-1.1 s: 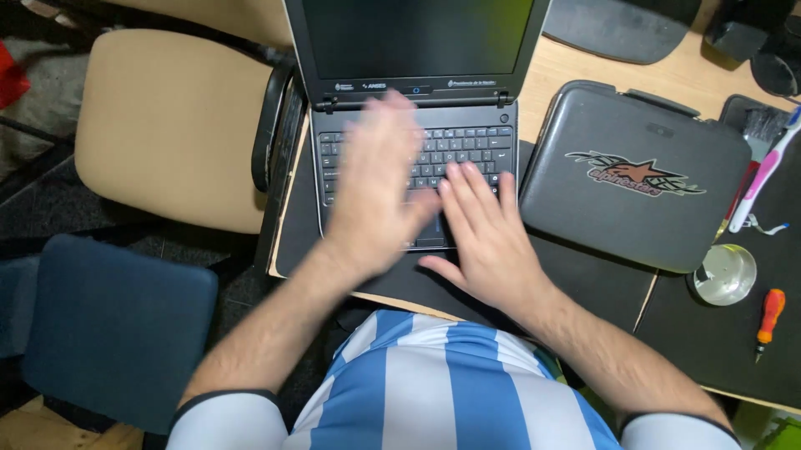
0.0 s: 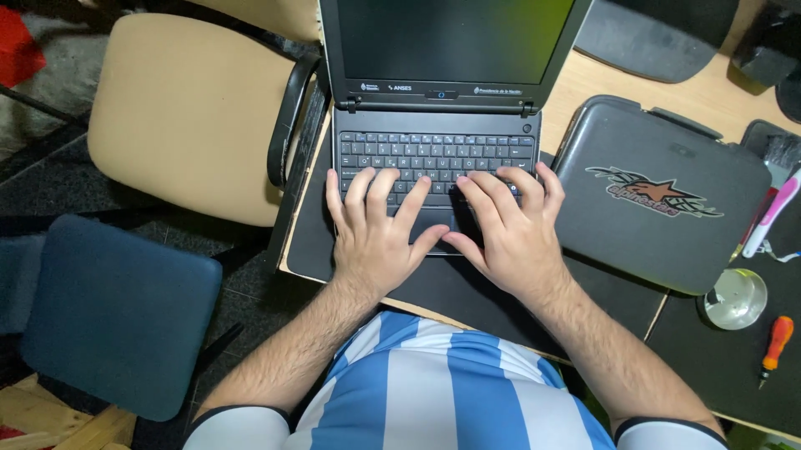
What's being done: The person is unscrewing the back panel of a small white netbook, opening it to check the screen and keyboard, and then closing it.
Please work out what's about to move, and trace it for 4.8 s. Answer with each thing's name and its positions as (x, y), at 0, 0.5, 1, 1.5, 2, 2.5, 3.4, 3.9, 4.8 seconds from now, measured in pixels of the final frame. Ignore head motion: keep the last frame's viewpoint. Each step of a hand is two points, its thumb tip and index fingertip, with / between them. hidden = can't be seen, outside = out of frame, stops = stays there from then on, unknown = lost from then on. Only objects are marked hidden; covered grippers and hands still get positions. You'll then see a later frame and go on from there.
left hand: (445, 229)/(425, 180) (440, 225)/(416, 183) (438, 217)/(400, 187) (444, 215)/(418, 169) (441, 216)/(408, 169) (444, 214)/(418, 166) (432, 206)/(395, 168) outside (357, 76)/(356, 6)
right hand: (444, 234)/(462, 180) (428, 234)/(440, 183) (420, 237)/(431, 178) (434, 247)/(451, 201) (426, 246)/(440, 189) (429, 244)/(447, 179) (442, 230)/(465, 170) (572, 20)/outside (530, 110)/(564, 76)

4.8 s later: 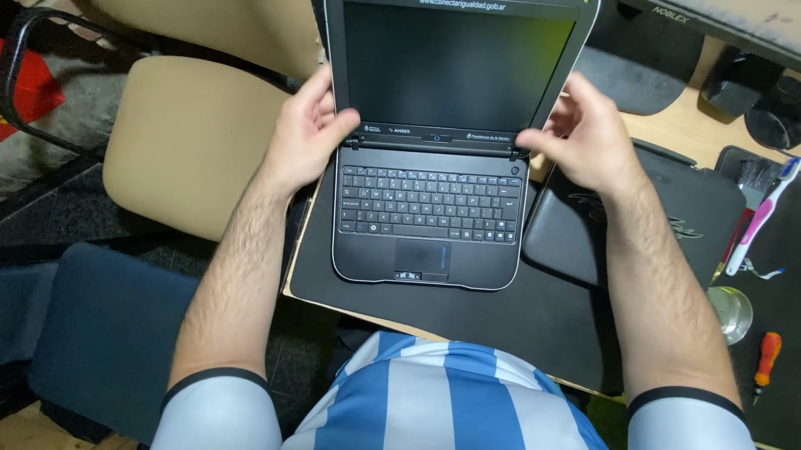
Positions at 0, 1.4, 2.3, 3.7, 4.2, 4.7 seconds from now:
white-lidded netbook with orange star sticker and black keyboard: (434, 150) (442, 218) (500, 223) (500, 223) (500, 223) (462, 222)
dark gray-lidded netbook with white interior and no keyboard: (632, 219) (632, 219) (649, 224) (654, 189) (698, 234) (657, 255)
left hand: (357, 115)/(356, 56) (356, 221)/(369, 217) (561, 273)/(601, 218) (586, 144)/(616, 56) (578, 188)/(613, 186) (521, 273)/(535, 234)
right hand: (516, 142)/(545, 111) (504, 299)/(503, 247) (634, 331)/(655, 318) (643, 327)/(653, 314) (641, 329)/(650, 316) (623, 317)/(665, 292)

